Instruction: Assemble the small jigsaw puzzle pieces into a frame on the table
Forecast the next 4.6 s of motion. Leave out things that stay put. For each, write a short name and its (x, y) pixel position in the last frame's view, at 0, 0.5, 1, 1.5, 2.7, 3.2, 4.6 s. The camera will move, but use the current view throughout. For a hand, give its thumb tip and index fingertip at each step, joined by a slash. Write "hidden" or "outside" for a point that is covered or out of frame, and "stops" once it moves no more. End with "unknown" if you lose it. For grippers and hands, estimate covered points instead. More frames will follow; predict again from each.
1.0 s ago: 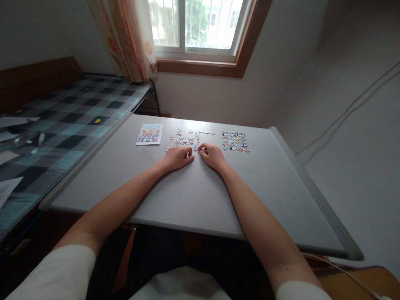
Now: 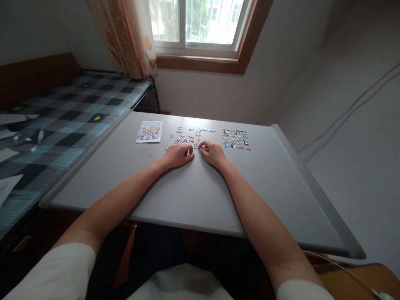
left hand: (193, 155)/(190, 155) (193, 155)/(191, 155) (193, 154)/(191, 155) (194, 155)/(191, 155) (194, 155)/(191, 155) (195, 156)/(191, 157) (196, 157)/(199, 152)

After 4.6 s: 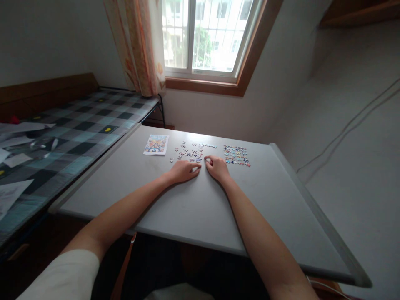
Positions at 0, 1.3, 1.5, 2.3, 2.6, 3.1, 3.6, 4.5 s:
left hand: (199, 170)/(202, 166) (199, 170)/(202, 167) (196, 164)/(198, 161) (188, 159)/(188, 154) (186, 158)/(186, 155) stops

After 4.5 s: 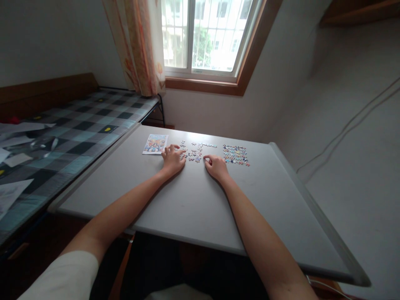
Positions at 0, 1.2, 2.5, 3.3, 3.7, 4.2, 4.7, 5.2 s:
left hand: (184, 157)/(186, 153) (188, 155)/(191, 152) (184, 155)/(186, 155) (194, 165)/(195, 159) (197, 169)/(200, 167) stops

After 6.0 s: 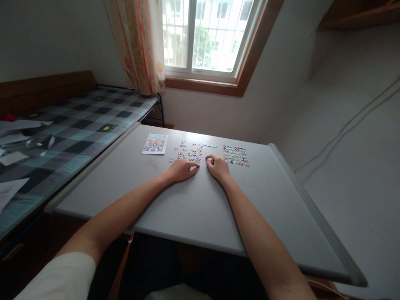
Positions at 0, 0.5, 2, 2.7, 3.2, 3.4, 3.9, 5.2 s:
left hand: (196, 169)/(199, 167) (197, 169)/(199, 167) (197, 168)/(196, 170) (191, 162)/(192, 160) (190, 159)/(190, 155) (194, 162)/(195, 152) (193, 164)/(193, 160) (189, 167)/(190, 163)

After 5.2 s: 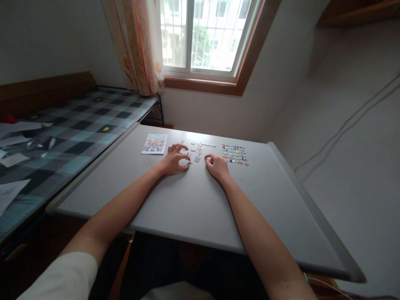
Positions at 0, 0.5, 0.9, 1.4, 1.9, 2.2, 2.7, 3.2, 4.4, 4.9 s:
small blue-patterned jigsaw piece: (189, 163) (190, 165) (193, 166) (194, 168) (196, 167) (196, 157) (196, 158) (196, 157) (197, 159) (198, 156)
left hand: (188, 166)/(190, 163) (189, 167)/(188, 164) (189, 166)/(189, 164) (193, 169)/(191, 166) (195, 167)/(197, 164) (195, 159)/(194, 157) (197, 160)/(195, 155) (198, 163)/(198, 157) (196, 162)/(195, 158) (194, 163)/(197, 158)
right hand: (207, 160)/(205, 159) (208, 160)/(205, 159) (207, 160)/(205, 159) (207, 160)/(205, 159) (207, 160)/(204, 159) (205, 158)/(202, 157) (198, 159)/(196, 160) (198, 159)/(197, 161) (197, 160)/(197, 162) (199, 157)/(200, 158)

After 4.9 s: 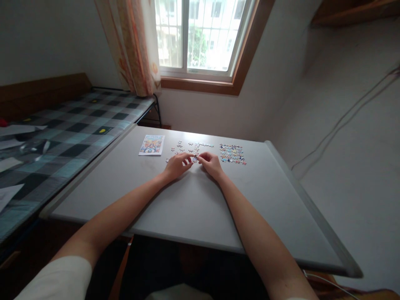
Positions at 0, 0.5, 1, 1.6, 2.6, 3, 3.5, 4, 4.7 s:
left hand: (192, 163)/(194, 158) (192, 165)/(197, 159) (193, 167)/(198, 163) stops

